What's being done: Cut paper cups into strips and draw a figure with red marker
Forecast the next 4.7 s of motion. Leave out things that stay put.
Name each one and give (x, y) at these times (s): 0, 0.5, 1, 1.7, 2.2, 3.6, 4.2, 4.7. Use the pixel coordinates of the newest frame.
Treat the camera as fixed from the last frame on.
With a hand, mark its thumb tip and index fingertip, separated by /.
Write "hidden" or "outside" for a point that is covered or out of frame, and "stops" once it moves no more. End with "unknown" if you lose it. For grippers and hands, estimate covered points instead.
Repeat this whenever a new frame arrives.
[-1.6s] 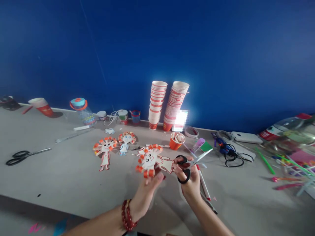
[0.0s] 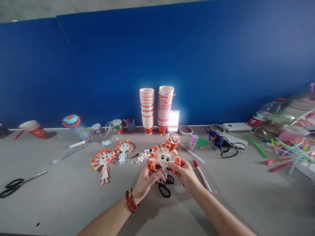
left hand: (160, 169)/(160, 160) (154, 163)/(155, 161) (157, 165)/(156, 161) (153, 160)/(154, 160) (153, 163)/(157, 163) (157, 164)/(158, 164) (153, 160)/(154, 158) (153, 161)/(152, 160)

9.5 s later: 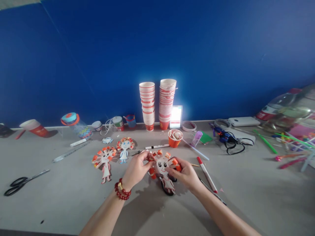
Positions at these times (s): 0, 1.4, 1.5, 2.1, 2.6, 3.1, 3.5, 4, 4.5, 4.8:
paper cup doll with big eyes and red-outlined dress: (163, 170) (164, 170) (164, 170) (164, 170) (164, 170) (165, 169) (164, 169) (165, 167) (167, 164) (163, 164)
left hand: (154, 161)/(154, 160) (154, 160)/(157, 157) (154, 161)/(157, 157) (157, 163)/(158, 162) (157, 162)/(157, 161) (157, 161)/(155, 158) (153, 157)/(154, 161) (157, 162)/(157, 159) (168, 171)/(169, 163) (161, 164)/(162, 167)
right hand: (165, 168)/(168, 168) (165, 167)/(168, 166) (165, 167)/(167, 166) (166, 167)/(168, 167) (166, 167)/(168, 167) (167, 165)/(171, 166) (166, 165)/(171, 167) (170, 163)/(171, 162) (172, 160)/(173, 160) (182, 151)/(174, 151)

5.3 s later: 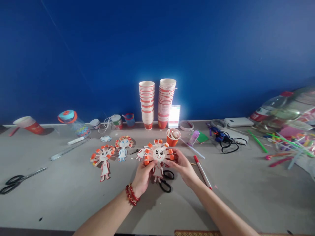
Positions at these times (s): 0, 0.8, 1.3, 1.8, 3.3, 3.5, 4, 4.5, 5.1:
paper cup doll with big eyes and red-outlined dress: (158, 159) (157, 153) (158, 154) (160, 154) (157, 158) (156, 157) (159, 163) (153, 172) (132, 183)
left hand: (157, 161)/(158, 158) (155, 158)/(156, 153) (157, 159)/(159, 156) (158, 159)/(160, 156) (158, 160)/(158, 158) (158, 160)/(156, 158) (129, 154)/(132, 150) (100, 152)/(97, 154) (104, 151)/(99, 154)
right hand: (168, 159)/(168, 151) (166, 158)/(167, 152) (164, 160)/(167, 154) (165, 158)/(167, 153) (165, 162)/(164, 156) (165, 162)/(165, 157) (166, 161)/(167, 158) (160, 165)/(161, 159) (144, 172)/(140, 156)

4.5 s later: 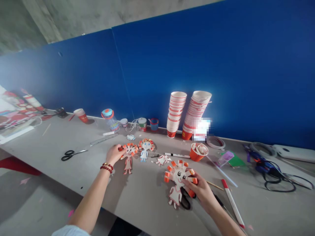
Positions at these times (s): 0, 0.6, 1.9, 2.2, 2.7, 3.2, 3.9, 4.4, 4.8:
paper cup doll with big eyes and red-outlined dress: (179, 182) (157, 185) (160, 185) stops
paper cup doll with orange curls and long red-outlined dress: (129, 156) (131, 157) (162, 172) (164, 171) (164, 170) (165, 173) (168, 174) stops
left hand: (126, 148)/(123, 149) (129, 148)/(124, 150) (162, 158)/(159, 152) (162, 158)/(160, 152) (162, 159)/(160, 154) (164, 160)/(164, 153) (164, 161)/(162, 160) (166, 162)/(164, 157) (166, 163)/(165, 158)
right hand: (182, 177)/(183, 171) (163, 178)/(161, 162) (168, 172)/(167, 164) (168, 170)/(167, 163) (170, 169)/(169, 168) (172, 171)/(169, 170) (176, 167)/(175, 171) stops

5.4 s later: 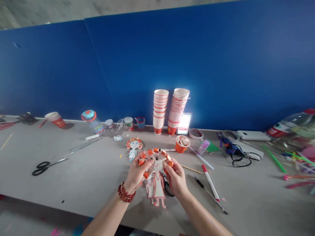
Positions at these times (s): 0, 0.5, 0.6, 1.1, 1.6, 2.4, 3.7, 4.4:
left hand: (153, 159)/(152, 155) (154, 162)/(155, 157) (155, 162)/(154, 157) (156, 162)/(157, 158) (155, 164)/(155, 160) (156, 164)/(157, 160) (155, 161)/(155, 156) (155, 161)/(155, 161)
right hand: (164, 163)/(164, 162) (164, 161)/(166, 165) (165, 160)/(167, 166) (166, 161)/(168, 166) (164, 162)/(169, 168) (163, 161)/(166, 161) (160, 165)/(162, 163) (159, 168)/(160, 169)

